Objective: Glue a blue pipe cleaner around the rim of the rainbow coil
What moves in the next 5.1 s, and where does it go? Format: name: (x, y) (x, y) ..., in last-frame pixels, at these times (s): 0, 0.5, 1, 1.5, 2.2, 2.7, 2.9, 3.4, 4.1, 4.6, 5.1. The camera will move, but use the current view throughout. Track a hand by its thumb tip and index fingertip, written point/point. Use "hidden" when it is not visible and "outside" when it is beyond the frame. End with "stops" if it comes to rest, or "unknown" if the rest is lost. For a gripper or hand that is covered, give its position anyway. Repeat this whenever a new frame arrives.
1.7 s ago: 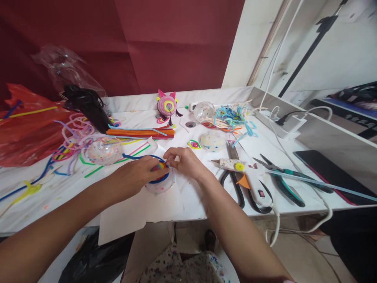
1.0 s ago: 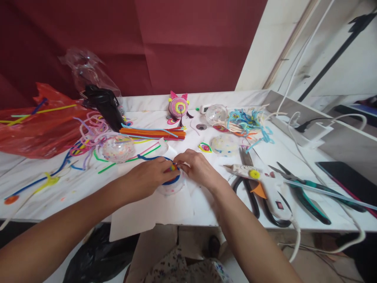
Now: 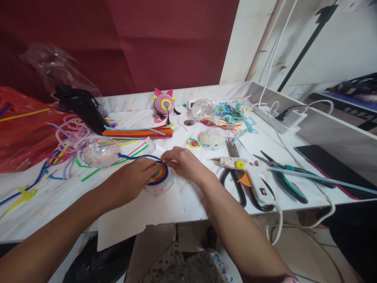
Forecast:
clear dome with rainbow coil: (158, 177) (157, 176) (158, 178) (159, 178) (161, 181) (162, 183) (164, 181) (165, 180) (163, 183) (161, 186) (160, 186)
blue pipe cleaner: (150, 156) (150, 156) (154, 157) (156, 157) (154, 163) (154, 165) (156, 164) (155, 164) (157, 165) stops
white paper sheet: (141, 208) (141, 208) (141, 208) (140, 208) (148, 204) (150, 208) (157, 215) (158, 215) (152, 216) (149, 218) (148, 219)
left hand: (148, 175)/(163, 172) (146, 177)/(156, 168) (148, 176)/(160, 169) (148, 179)/(151, 171) (148, 179)/(157, 172) (156, 182)/(161, 175) (167, 183)/(160, 179) (165, 180)/(158, 179) (163, 184)/(160, 180) (157, 189)/(160, 179) (158, 189)/(161, 179)
right hand: (167, 162)/(159, 164) (166, 163)/(158, 171) (169, 165)/(161, 174) (170, 166)/(163, 174) (174, 172)/(166, 179) (176, 175)/(167, 179) (176, 175)/(166, 174) (174, 172)/(163, 166) (177, 171)/(164, 171) (171, 175)/(161, 174) (172, 175)/(164, 177)

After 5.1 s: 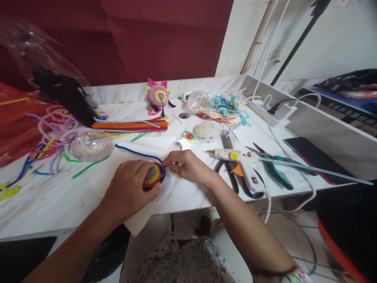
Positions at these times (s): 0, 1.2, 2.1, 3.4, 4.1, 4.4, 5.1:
clear dome with rainbow coil: (155, 178) (150, 182) (153, 177) (152, 176) (147, 178) stops
blue pipe cleaner: (153, 157) (150, 165) (153, 161) (162, 170) stops
white paper sheet: (143, 211) (137, 216) (133, 212) (130, 202) (129, 202) (126, 206) (126, 204)
left hand: (153, 182)/(156, 171) (141, 200)/(137, 172) (148, 195)/(143, 168) (141, 187)/(161, 159) (138, 191)/(155, 158) (140, 194)/(155, 157) (138, 189)/(148, 155)
right hand: (167, 168)/(159, 170) (163, 169)/(149, 175) (165, 168)/(155, 169) (163, 168)/(154, 167) (162, 170)/(152, 160) stops

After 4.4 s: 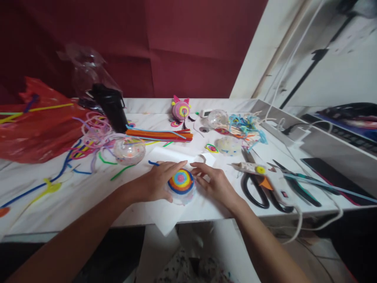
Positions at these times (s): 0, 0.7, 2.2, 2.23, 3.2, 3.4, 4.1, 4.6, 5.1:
blue pipe cleaner: (192, 178) (191, 177) (177, 169) (177, 169) (176, 170) (175, 171) (174, 172) (172, 173) (171, 175)
white paper sheet: (168, 207) (177, 210) stops
left hand: (169, 199)/(187, 163) (167, 194)/(179, 161) (164, 196)/(164, 160) (164, 196)/(164, 160) (161, 193)/(165, 160) (162, 192)/(168, 159) (164, 190)/(165, 163) (164, 192)/(166, 166) (163, 194)/(167, 166)

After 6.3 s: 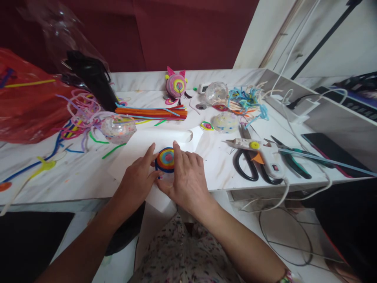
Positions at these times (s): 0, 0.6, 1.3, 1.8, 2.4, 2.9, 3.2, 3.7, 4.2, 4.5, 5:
blue pipe cleaner: (158, 157) (158, 158) (159, 158) (158, 159) (157, 160) (156, 162) (157, 163) (158, 163) (159, 165) (159, 166) (161, 167)
left hand: (154, 169)/(156, 144) (154, 170)/(157, 145) (155, 169)/(156, 143) (155, 169)/(156, 143) (155, 169)/(157, 149) (158, 166)/(162, 148) (163, 169)/(170, 146) (166, 171)/(168, 159) (159, 170)/(166, 158) stops
right hand: (158, 174)/(170, 141) (160, 172)/(171, 142) (164, 172)/(172, 141) (166, 172)/(172, 142) (168, 172)/(173, 145) (168, 173)/(175, 145) (169, 173)/(176, 144) (168, 174)/(175, 146) (168, 174)/(174, 146) (168, 173)/(174, 146) (167, 172)/(171, 155)

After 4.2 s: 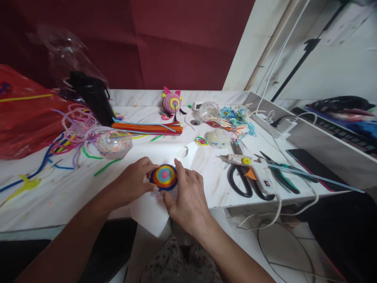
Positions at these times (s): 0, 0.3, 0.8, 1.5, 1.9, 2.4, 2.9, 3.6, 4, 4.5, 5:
blue pipe cleaner: (155, 182) (155, 183) (157, 185) (158, 186) stops
right hand: (165, 192)/(171, 162) (165, 191)/(171, 163) (164, 190)/(168, 171) (166, 192)/(169, 169) (170, 194)/(167, 170) (167, 191)/(169, 170) (168, 191)/(173, 165) (167, 192)/(172, 164) (168, 192)/(172, 163) (168, 191)/(171, 164) (170, 192)/(172, 166)

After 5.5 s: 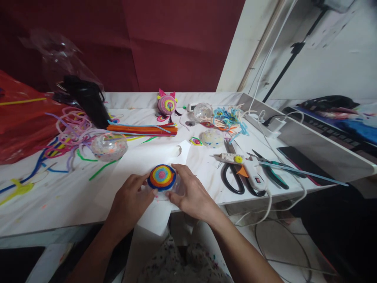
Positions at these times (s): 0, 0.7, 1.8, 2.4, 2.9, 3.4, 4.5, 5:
clear dome with rainbow coil: (162, 179) (164, 182) (165, 184) (165, 183) (165, 184) (165, 183) (166, 184) (164, 187)
blue pipe cleaner: (157, 187) (159, 191) (160, 193) (160, 192) (160, 193) (160, 193) (165, 194) (160, 196)
left hand: (151, 188)/(153, 177) (154, 186)/(159, 176) (152, 188)/(158, 180) (153, 187)/(158, 176) (157, 190)/(159, 176) (158, 182)/(157, 169) (162, 185)/(166, 167) (146, 189)/(149, 175)
right hand: (167, 194)/(168, 166) (173, 200)/(173, 172) (169, 198)/(164, 170) (173, 192)/(165, 170) (176, 195)/(165, 171) (177, 191)/(170, 170) (176, 186)/(170, 172) (182, 194)/(177, 178)

